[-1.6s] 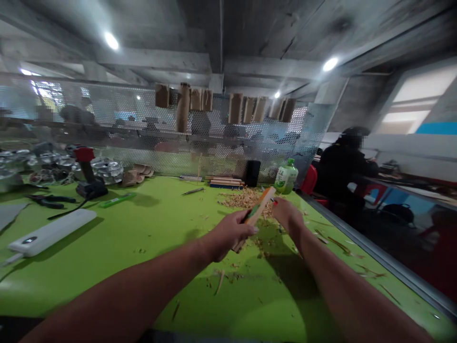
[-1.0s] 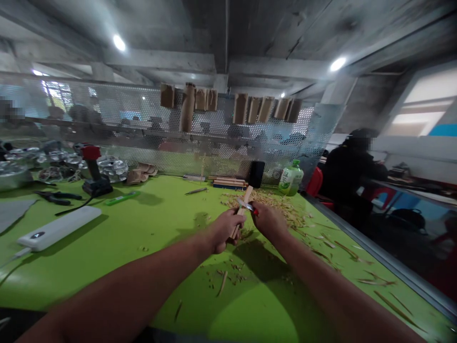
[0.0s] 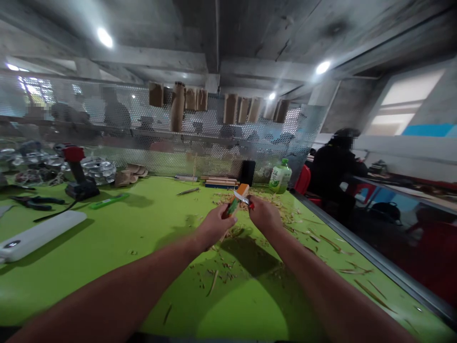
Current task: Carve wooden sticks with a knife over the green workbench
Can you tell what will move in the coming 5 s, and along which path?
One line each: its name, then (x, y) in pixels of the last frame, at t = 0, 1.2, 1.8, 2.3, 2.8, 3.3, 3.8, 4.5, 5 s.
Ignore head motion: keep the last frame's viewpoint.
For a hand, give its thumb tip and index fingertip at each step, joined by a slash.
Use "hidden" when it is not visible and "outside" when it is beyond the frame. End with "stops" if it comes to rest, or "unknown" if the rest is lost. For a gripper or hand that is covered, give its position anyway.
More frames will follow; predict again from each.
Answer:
flat wooden stick with orange and blue faces: (236, 205) (233, 208) (244, 211) (233, 203) (229, 205) (234, 207) (232, 208) (231, 206) (227, 206)
red-handled carving knife: (247, 202) (247, 204) (267, 199) (249, 205) (240, 207) (245, 206) (250, 205) (244, 206) (247, 208)
left hand: (238, 219)/(237, 213) (242, 222)/(239, 210) (246, 226)/(244, 207) (232, 211)/(234, 210) (237, 216)/(234, 213) (240, 220)/(237, 213) (239, 220)/(237, 212) (239, 219)/(236, 212) (236, 217)/(233, 214)
right hand: (251, 206)/(248, 202) (251, 208)/(246, 203) (268, 203)/(266, 205) (248, 207)/(245, 204) (245, 212)/(242, 211) unknown

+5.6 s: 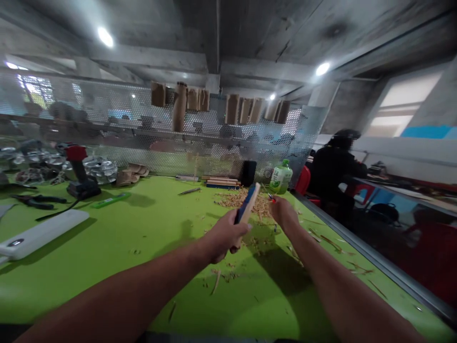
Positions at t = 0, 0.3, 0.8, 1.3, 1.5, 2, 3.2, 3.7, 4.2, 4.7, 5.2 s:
flat wooden stick with orange and blue faces: (245, 212) (231, 204) (243, 214) (231, 205) (237, 210) (229, 205) (234, 207) (233, 204) (243, 210) (236, 210) (252, 216)
red-handled carving knife: (271, 199) (245, 210) (263, 198) (244, 211) (254, 204) (252, 206) (275, 199) (244, 206) (271, 197) (251, 206) (246, 209)
left hand: (250, 227)/(245, 212) (238, 215)/(235, 211) (252, 229)/(248, 217) (236, 215)/(233, 212) (243, 223)/(241, 215) (238, 216)/(234, 210) (241, 221)/(239, 211) (238, 217)/(236, 212) (248, 226)/(245, 213) (243, 223)/(242, 215) (252, 232)/(248, 217)
right hand: (270, 202)/(267, 203) (246, 212)/(242, 210) (266, 205)/(261, 205) (245, 212)/(243, 213) (256, 206)/(253, 207) (251, 207)/(249, 206) (272, 200)/(270, 201) (248, 209)/(246, 211) (271, 202)/(268, 203) (254, 207)/(252, 209) unknown

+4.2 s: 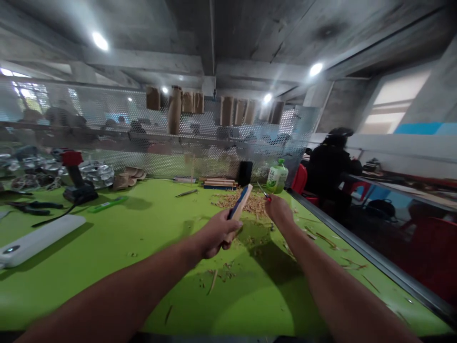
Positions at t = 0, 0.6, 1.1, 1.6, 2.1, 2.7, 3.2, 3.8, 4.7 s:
flat wooden stick with orange and blue faces: (239, 210) (232, 211) (247, 215) (227, 203) (244, 211) (229, 205) (254, 218) (227, 202) (219, 199)
red-handled carving knife: (266, 196) (247, 205) (243, 208) (237, 212) (263, 200) (242, 208) (241, 209) (241, 209) (258, 203)
left hand: (243, 226)/(240, 213) (238, 223)/(238, 215) (247, 232)/(243, 217) (232, 215)/(229, 212) (245, 228)/(242, 214) (234, 218)/(232, 212) (250, 234)/(246, 219) (234, 216)/(230, 211) (227, 210)/(224, 204)
right hand: (267, 201)/(264, 202) (250, 207)/(248, 209) unknown

